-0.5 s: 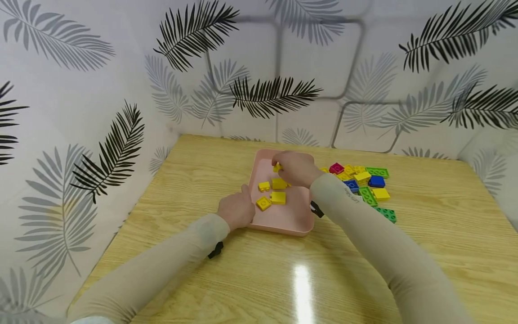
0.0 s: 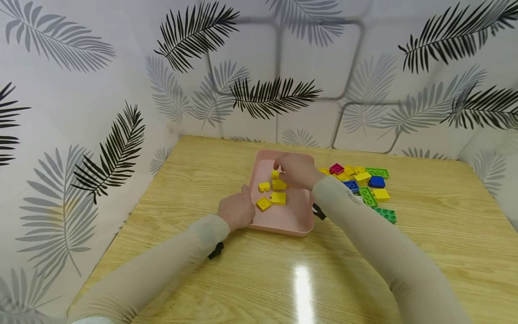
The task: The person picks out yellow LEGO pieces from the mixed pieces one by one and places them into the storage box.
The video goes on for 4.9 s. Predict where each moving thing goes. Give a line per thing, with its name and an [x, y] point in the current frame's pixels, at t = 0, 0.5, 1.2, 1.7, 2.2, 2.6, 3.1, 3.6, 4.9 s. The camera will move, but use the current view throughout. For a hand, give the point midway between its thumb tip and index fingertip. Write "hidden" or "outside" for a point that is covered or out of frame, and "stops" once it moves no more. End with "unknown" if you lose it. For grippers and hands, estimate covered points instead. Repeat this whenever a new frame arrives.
wide yellow LEGO brick: [381, 194] [381, 194] [381, 194] [381, 194] [383, 196] [380, 192] [360, 180] [320, 172] [266, 179]
right hand: [277, 173] [301, 178] [357, 183] [369, 193] [373, 197] [369, 193] [350, 182] [315, 175] [270, 174]

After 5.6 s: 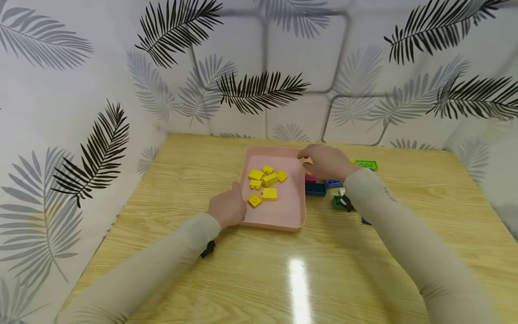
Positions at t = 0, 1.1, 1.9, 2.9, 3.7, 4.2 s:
rectangular yellow LEGO brick: hidden [351, 169] [349, 166] [303, 167] [281, 182] [287, 190]
right hand: [299, 163] [340, 173] [338, 170] [296, 170] [278, 180] [279, 182]

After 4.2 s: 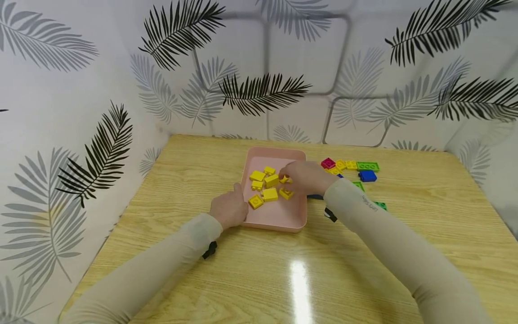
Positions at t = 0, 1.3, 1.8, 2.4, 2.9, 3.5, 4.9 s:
square yellow LEGO brick: [325, 174] [325, 174] [324, 174] [320, 173] [319, 172] [311, 169] [292, 208]
right hand: [280, 183] [321, 172] [319, 173] [320, 174] [318, 173] [307, 171] [294, 189]

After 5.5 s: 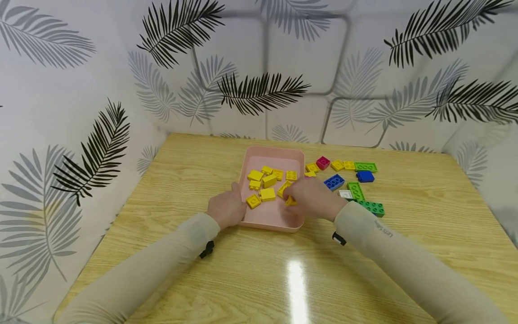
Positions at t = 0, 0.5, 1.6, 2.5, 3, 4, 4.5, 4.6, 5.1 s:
small yellow LEGO brick: [310, 175] [310, 175] [310, 175] [312, 173] [314, 169] [282, 194] [273, 206] stops
right hand: [283, 203] [285, 200] [309, 174] [308, 174] [309, 172] [280, 196] [272, 202] [273, 202] [290, 190]

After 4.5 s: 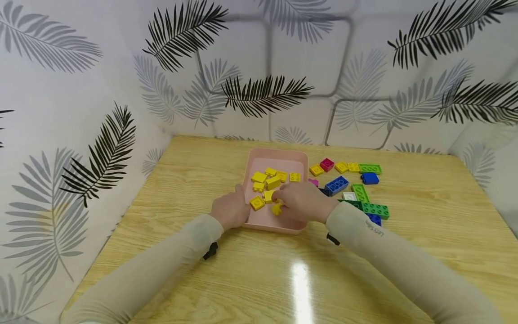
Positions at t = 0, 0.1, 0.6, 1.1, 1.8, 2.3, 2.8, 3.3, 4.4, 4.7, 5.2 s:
square yellow LEGO brick: [353, 167] [353, 167] [353, 167] [352, 166] [350, 165] [351, 168] [349, 169] [340, 168] [291, 210] [289, 215] [291, 216]
right hand: [276, 204] [277, 203] [293, 191] [326, 174] [341, 168] [341, 170] [342, 169] [331, 169] [286, 209] [284, 211] [295, 197]

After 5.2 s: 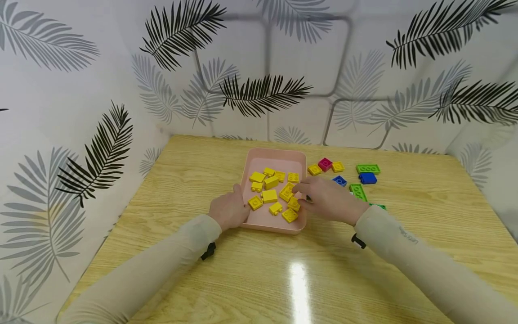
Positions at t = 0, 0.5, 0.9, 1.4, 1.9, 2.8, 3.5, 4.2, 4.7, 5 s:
square yellow LEGO brick: [338, 167] [338, 167] [338, 167] [338, 164] [337, 164] [339, 161] [304, 160] [285, 157] [282, 162] [281, 165]
right hand: [294, 197] [321, 176] [332, 169] [331, 165] [330, 166] [331, 164] [299, 163] [281, 160] stops

